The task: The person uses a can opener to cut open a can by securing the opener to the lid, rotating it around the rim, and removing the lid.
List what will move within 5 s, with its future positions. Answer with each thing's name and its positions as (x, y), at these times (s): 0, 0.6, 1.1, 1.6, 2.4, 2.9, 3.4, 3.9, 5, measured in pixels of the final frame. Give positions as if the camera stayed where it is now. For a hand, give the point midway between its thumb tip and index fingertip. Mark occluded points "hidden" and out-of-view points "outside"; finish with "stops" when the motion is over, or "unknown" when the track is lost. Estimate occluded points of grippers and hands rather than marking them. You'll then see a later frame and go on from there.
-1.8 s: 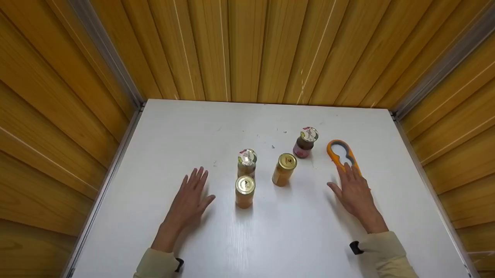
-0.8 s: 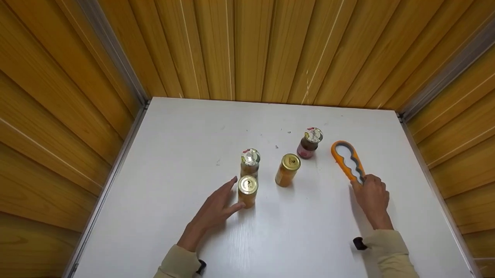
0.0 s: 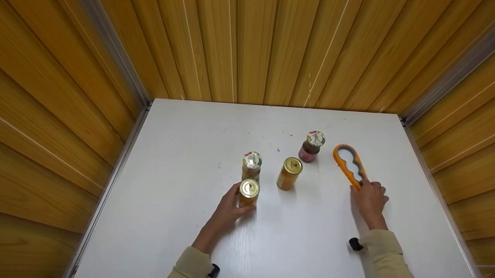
orange and gray jar opener: (352, 168) (351, 168) (352, 167) (341, 161) (299, 179) (284, 195) (280, 199) (280, 200) (276, 197)
slim glass jar with orange contents: (248, 199) (248, 200) (253, 202) (259, 207) (271, 213) (274, 213) (275, 214) (276, 214) hidden
gold metal jar lid: (249, 188) (250, 188) (255, 192) (262, 197) (275, 203) (279, 202) stops
left hand: (255, 197) (258, 198) (263, 202) (270, 207) (282, 213) (285, 214) (287, 211) (287, 210) (282, 210)
right hand: (360, 188) (362, 188) (362, 186) (356, 184) (321, 201) (307, 216) (305, 219) (301, 212) (294, 214)

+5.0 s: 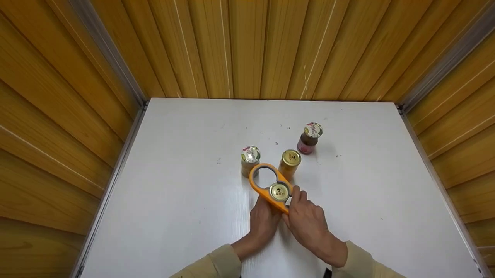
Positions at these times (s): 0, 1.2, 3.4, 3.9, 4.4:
right hand: (294, 205) (301, 206) (295, 190) stops

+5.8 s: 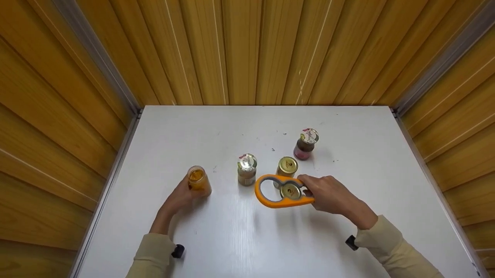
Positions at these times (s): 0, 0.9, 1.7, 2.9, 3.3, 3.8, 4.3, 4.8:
orange and gray jar opener: (286, 192) (292, 187) (293, 188) (295, 181) (295, 175) (291, 177) (285, 182) (279, 192)
slim glass jar with orange contents: (200, 182) (199, 147) (199, 139) stops
gold metal jar lid: (291, 192) (296, 188) (297, 189) (299, 181) (300, 177) (295, 179) (290, 183) (284, 192)
left hand: (206, 183) (205, 152) (206, 144) (198, 145) (199, 146) (240, 162) (272, 182) (280, 191)
right hand: (307, 192) (313, 190) (314, 191) (316, 185) (317, 179) (312, 181) (306, 185) (302, 192)

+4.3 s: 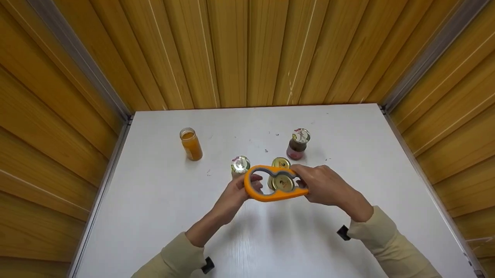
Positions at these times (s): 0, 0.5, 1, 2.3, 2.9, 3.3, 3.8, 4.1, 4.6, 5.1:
orange and gray jar opener: (278, 183) (273, 193) (272, 199) (283, 195) (290, 191) (295, 188) (298, 188) (298, 188) (302, 186) (307, 180)
gold metal jar lid: (283, 183) (278, 192) (277, 198) (260, 209) (197, 184) (178, 175) (186, 166) (190, 168) stops
left hand: (265, 183) (274, 191) (278, 198) (261, 204) (198, 181) (177, 174) (189, 172) (193, 172) (191, 176) (190, 177)
right hand: (300, 184) (296, 192) (294, 196) (303, 195) (311, 193) (315, 193) (317, 193) (318, 192) (322, 190) (328, 186)

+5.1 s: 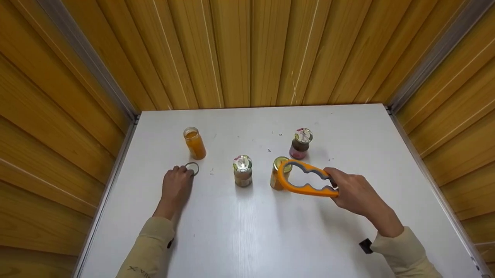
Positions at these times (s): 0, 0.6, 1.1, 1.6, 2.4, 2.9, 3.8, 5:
orange and gray jar opener: (309, 179) (310, 175) (309, 175) (302, 177) (290, 179) (279, 186) (261, 196) (257, 198)
beige jar with patterned lid: (243, 171) (243, 171) (243, 171) (243, 170) (244, 177) (246, 192) (257, 203) (258, 205)
left hand: (193, 176) (211, 172) (238, 171) (248, 168) (252, 176) (255, 191) (266, 206) (265, 206)
right hand: (330, 186) (331, 182) (329, 182) (322, 183) (309, 186) (297, 191) (279, 201) (276, 200)

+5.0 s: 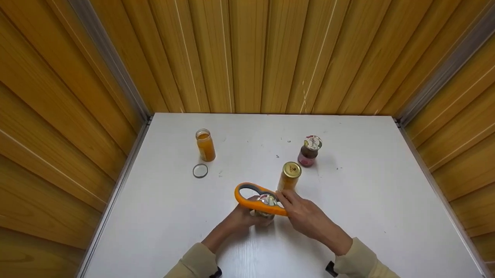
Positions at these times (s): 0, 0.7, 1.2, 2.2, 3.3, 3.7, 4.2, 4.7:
right hand: (284, 204) (288, 218) (290, 222) (290, 214) (285, 217) (288, 215) stops

